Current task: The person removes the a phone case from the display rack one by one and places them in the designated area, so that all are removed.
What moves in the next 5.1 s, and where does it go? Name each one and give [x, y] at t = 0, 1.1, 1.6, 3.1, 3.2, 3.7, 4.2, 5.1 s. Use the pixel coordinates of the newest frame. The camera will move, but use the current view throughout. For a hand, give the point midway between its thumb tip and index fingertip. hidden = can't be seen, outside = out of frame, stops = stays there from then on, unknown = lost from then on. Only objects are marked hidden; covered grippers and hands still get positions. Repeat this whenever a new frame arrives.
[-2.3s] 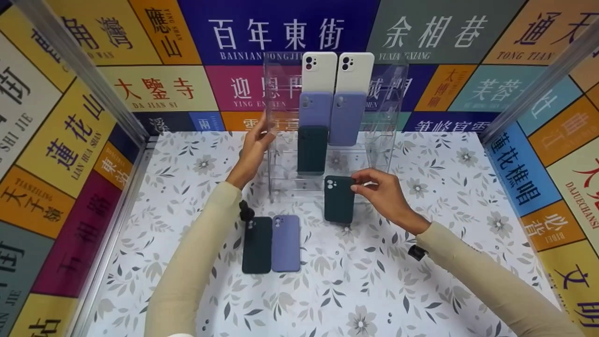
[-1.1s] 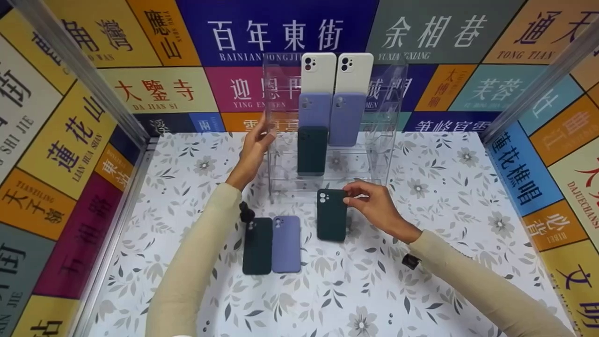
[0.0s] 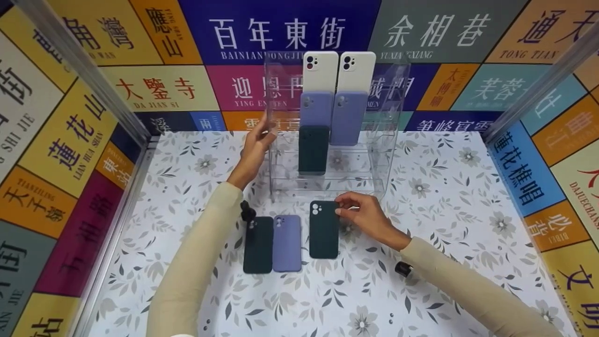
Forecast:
dark green phone case: [324, 229] [319, 237] [316, 240] stops
right hand: [340, 202] [334, 208] [331, 211] [333, 211] [334, 210] [340, 201] [343, 187] [347, 156]

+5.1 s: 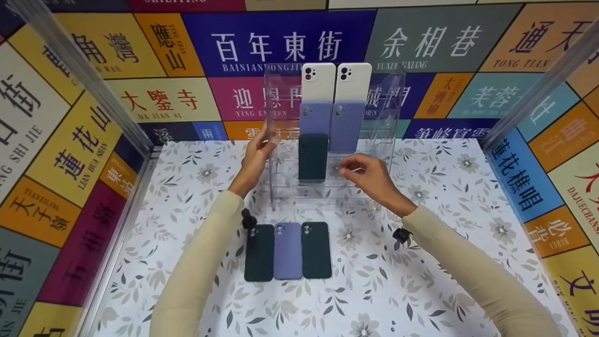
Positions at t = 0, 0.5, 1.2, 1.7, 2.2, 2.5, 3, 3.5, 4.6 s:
dark green phone case: [313, 158] [313, 158] [313, 158] [313, 158] [313, 159] [312, 161] [313, 161] [324, 163] [338, 199]
right hand: [346, 164] [339, 158] [337, 144] [334, 141] [332, 141] [332, 145] [333, 144] [345, 143] [357, 177]

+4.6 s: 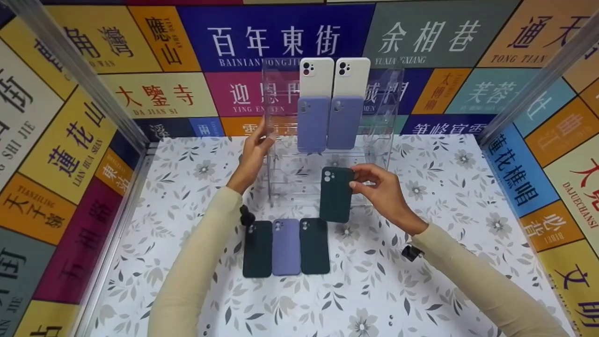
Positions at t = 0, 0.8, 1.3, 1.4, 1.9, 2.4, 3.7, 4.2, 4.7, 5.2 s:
dark green phone case: [336, 195] [344, 216] [347, 225] [347, 229] [342, 242] [342, 245] stops
right hand: [356, 173] [363, 193] [365, 203] [365, 205] [359, 215] [356, 218] [364, 186] [372, 162] [373, 139] [370, 116]

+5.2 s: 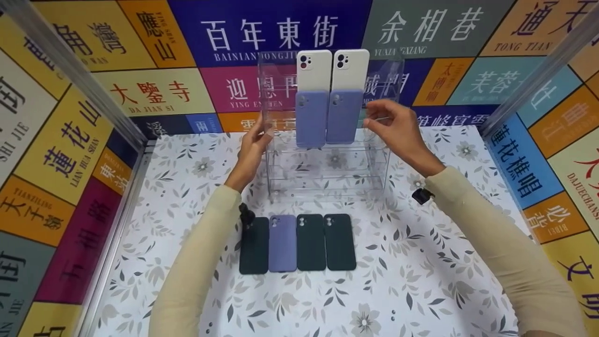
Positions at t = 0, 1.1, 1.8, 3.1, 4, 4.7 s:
lavender phone case: [343, 117] [344, 118] [343, 122] [360, 149] [375, 174] [382, 198]
right hand: [369, 110] [365, 94] [364, 101] [384, 128] [396, 152] [404, 176]

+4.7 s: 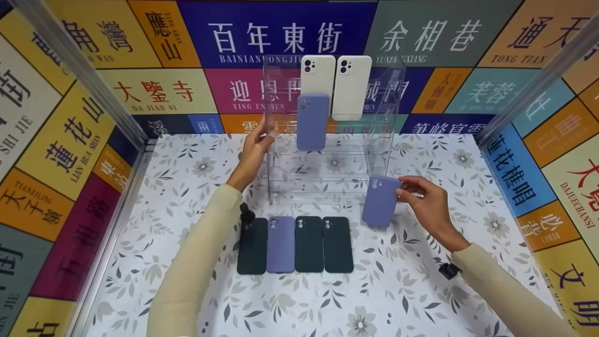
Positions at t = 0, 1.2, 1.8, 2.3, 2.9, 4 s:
lavender phone case: [381, 201] [369, 238] [366, 245] stops
right hand: [403, 181] [386, 212] [379, 216] [377, 214] [380, 208] [374, 161]

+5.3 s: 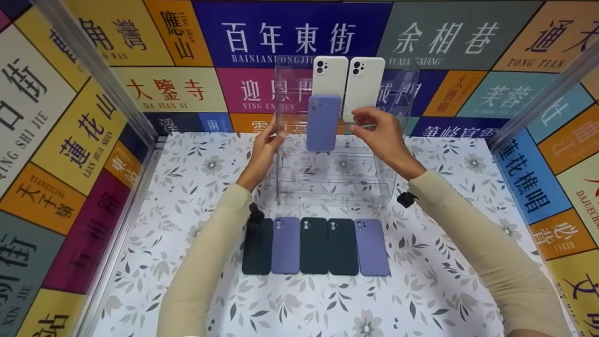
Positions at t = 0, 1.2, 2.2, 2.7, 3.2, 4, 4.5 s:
lavender phone case: [323, 124] [322, 123] [338, 119] [356, 134] [365, 149] [381, 172] [391, 189]
right hand: [356, 117] [343, 105] [360, 104] [377, 118] [389, 130] [404, 154] [412, 170]

